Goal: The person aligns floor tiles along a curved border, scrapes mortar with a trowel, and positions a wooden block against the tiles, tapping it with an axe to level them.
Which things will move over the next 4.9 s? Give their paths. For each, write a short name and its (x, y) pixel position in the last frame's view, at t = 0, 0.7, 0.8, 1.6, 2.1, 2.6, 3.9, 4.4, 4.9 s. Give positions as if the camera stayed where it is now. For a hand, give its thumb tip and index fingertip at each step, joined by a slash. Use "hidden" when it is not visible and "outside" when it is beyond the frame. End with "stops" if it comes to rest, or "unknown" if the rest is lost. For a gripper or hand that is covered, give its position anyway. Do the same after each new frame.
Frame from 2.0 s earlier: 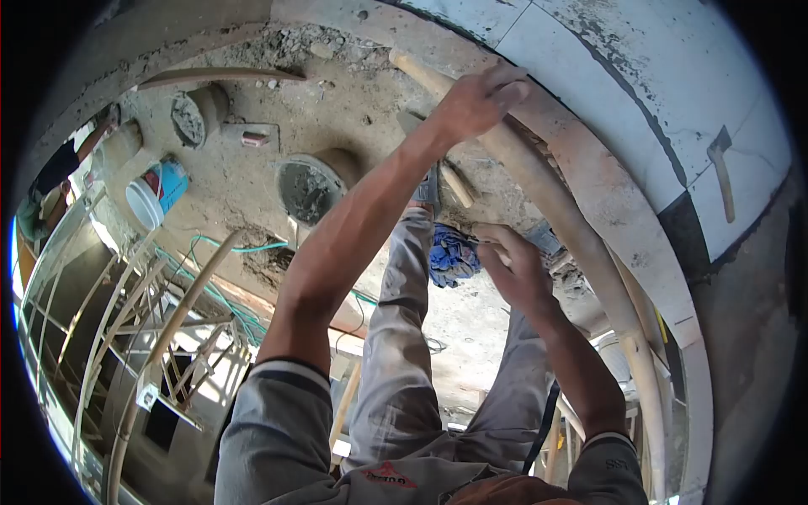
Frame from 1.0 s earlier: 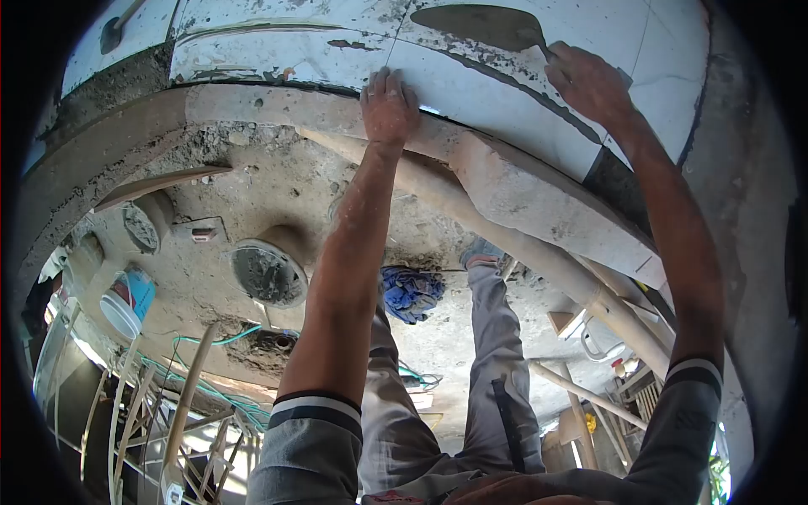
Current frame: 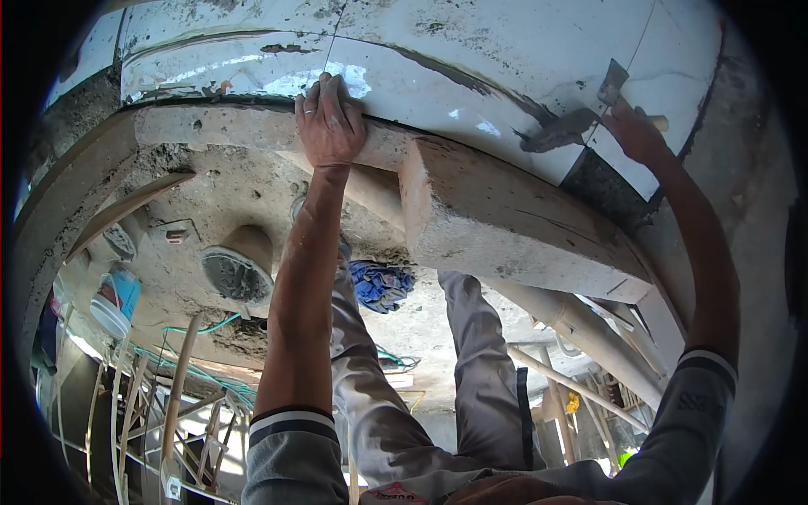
steel trowel with wooden handle: (576, 125) (407, 15) (410, 19) (620, 183) (429, 57) (420, 64) (588, 169) (612, 172) (585, 157)
left hand: (348, 100)/(337, 76) (349, 102)/(343, 80) (348, 102)/(342, 81) (357, 100)/(356, 76) (353, 100)/(349, 83) (353, 102)/(349, 84) (356, 98)/(352, 80) stops
right hand: (620, 131)/(610, 121) (462, 19)/(458, 10) (468, 23)/(459, 13) (647, 200)/(645, 189) (457, 99)/(465, 86) (438, 107)/(448, 89) (598, 183)/(601, 178) (615, 209)/(625, 208) (580, 173)/(589, 171)

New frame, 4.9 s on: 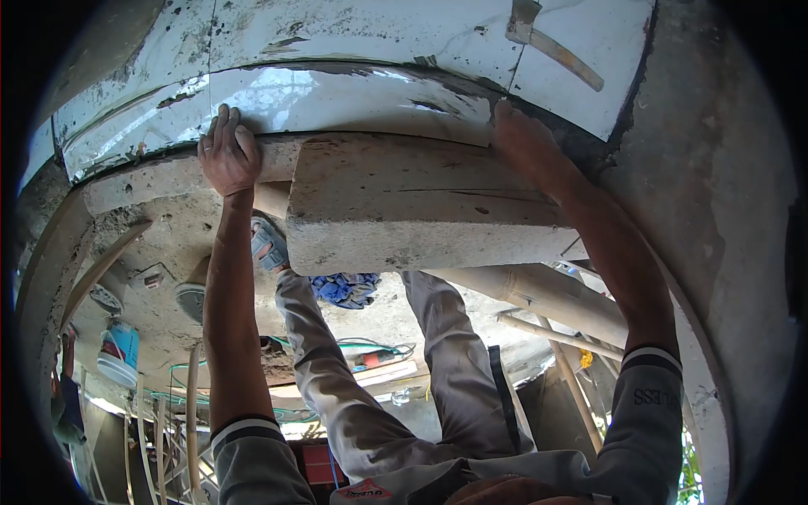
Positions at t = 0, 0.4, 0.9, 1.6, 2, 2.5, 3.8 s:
steel trowel with wooden handle: (497, 107) (566, 145) (559, 149) (547, 153) (587, 176) (597, 178) (374, 125)
left hand: (239, 126)/(236, 109) (240, 122)/(237, 105) (239, 125)/(236, 108) (239, 125)/(236, 107) (238, 125)/(236, 109) (234, 127)/(232, 110) (230, 252)/(235, 238)
right hand: (495, 127)/(507, 121) (588, 165)/(592, 161) (576, 183)/(587, 178) (567, 176)/(570, 169) (613, 196)/(607, 179) (615, 191)/(614, 184) (429, 110)/(415, 106)

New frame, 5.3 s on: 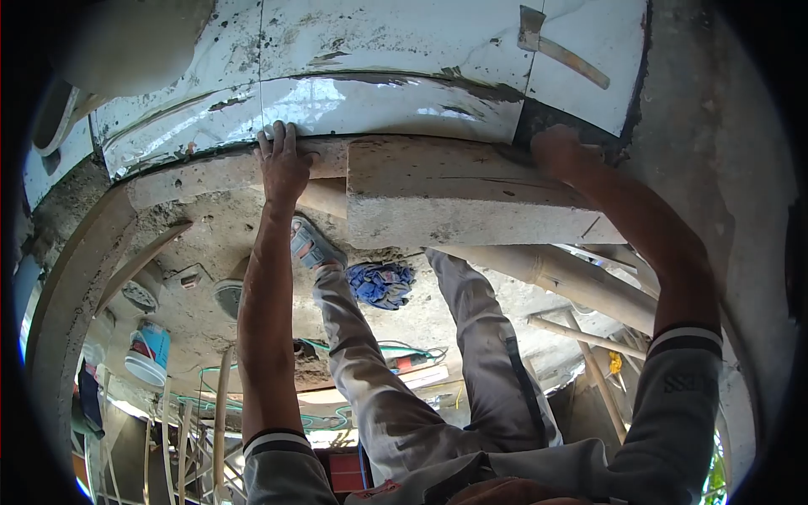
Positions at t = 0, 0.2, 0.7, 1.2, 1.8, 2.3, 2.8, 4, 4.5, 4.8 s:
steel trowel with wooden handle: (518, 154) (516, 156) (494, 161) (488, 160) (481, 159) (488, 167) (492, 162) (606, 149) (592, 116) (581, 131)
right hand: (552, 158)/(555, 157) (546, 157)/(549, 156) (525, 153)/(527, 150) (538, 155)/(538, 151) (531, 162)/(534, 159) (548, 170)/(547, 157) (535, 166)/(534, 161) (632, 184)/(633, 168) (614, 140)/(615, 130) (571, 65)/(571, 42)

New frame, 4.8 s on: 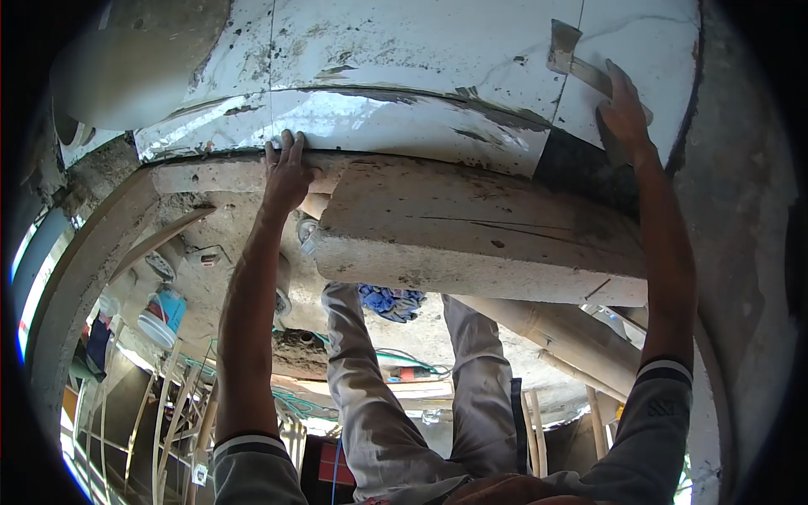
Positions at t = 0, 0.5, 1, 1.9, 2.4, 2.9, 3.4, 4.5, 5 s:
small axe with wooden handle: (587, 72) (594, 84) (628, 180) (520, 189) (512, 180) (511, 187) (510, 187) (420, 165) (423, 158)
right hand: (607, 94)/(609, 66) (590, 99)/(598, 43) (636, 181)/(661, 132) (513, 197)/(501, 168) (524, 193)/(507, 168) (519, 195)/(511, 187) (516, 196)/(510, 185) (426, 174)/(409, 158) (427, 169)/(405, 150)

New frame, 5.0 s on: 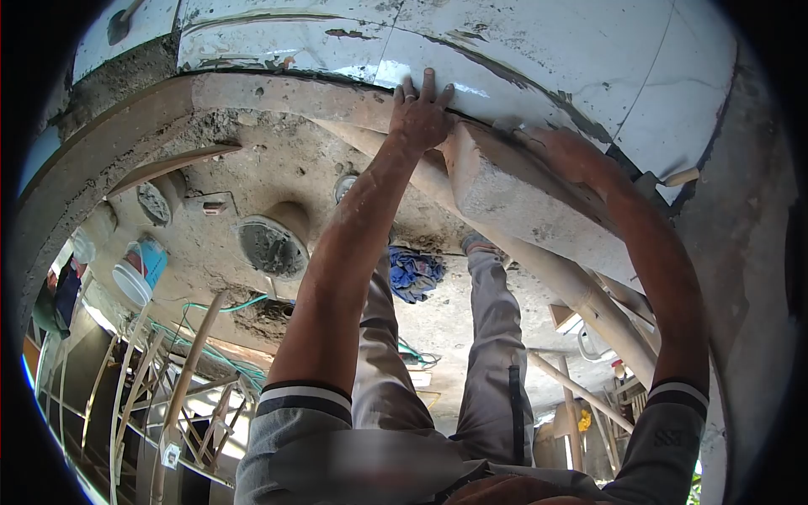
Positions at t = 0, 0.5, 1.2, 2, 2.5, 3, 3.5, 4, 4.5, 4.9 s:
small axe with wooden handle: (533, 138) (621, 148) (615, 198) (605, 192) (607, 182) (619, 183) (608, 188) (615, 184) (600, 184) (577, 166)
left hand: (453, 116)/(448, 84) (456, 115)/(453, 85) (454, 111)/(459, 91) (452, 111)/(456, 94) (461, 109)/(459, 91) (450, 111)/(454, 93) (460, 112)/(461, 95) (462, 109)/(461, 90) (452, 105)/(454, 88) (460, 107)/(463, 91)
right hand: (543, 146)/(523, 125) (630, 194)/(639, 144) (597, 256)/(599, 203) (593, 239)/(587, 193) (587, 233)/(583, 192) (598, 240)/(597, 201) (599, 235)/(597, 198) (593, 233)/(594, 194) (588, 231)/(588, 192) (571, 220)/(566, 182)

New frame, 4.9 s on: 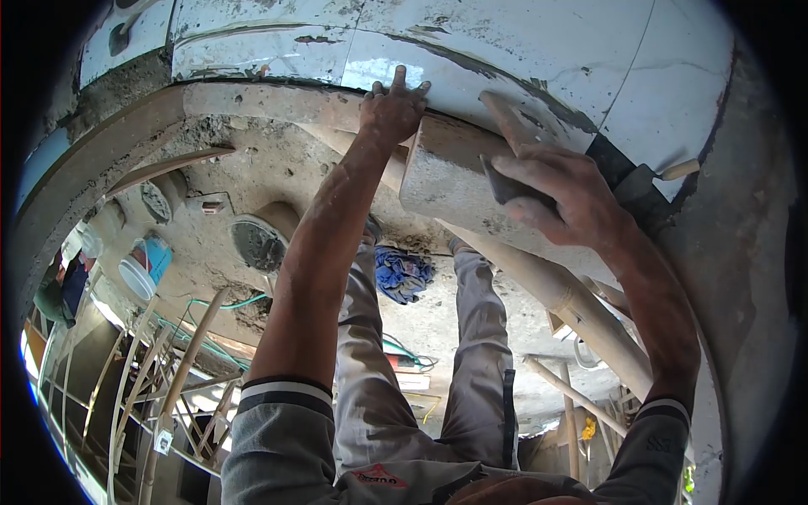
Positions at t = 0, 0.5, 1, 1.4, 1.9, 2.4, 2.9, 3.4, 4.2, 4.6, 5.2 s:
small axe with wooden handle: (516, 144) (457, 134) (379, 116) (341, 120) (300, 137) (296, 141) (293, 119) (274, 111) (290, 98) (291, 99) (286, 105)
left hand: (423, 102)/(428, 86) (425, 102)/(425, 83) (400, 95)/(405, 82) (375, 94)/(368, 80) (366, 93)/(368, 85) (353, 128)/(354, 110) (333, 121)/(326, 98) (377, 117)/(364, 86) (392, 110)/(379, 77) (390, 111)/(378, 81) (389, 112)/(378, 85)
right hand: (514, 206)/(503, 163) (458, 191)/(451, 142) (393, 157)/(390, 108) (335, 172)/(339, 128) (314, 203)/(300, 162) (302, 200)/(304, 159) (286, 168)/(299, 132) (264, 165)/(284, 128) (264, 156)/(296, 123) (262, 149)/(296, 117) (261, 168)/(292, 127)

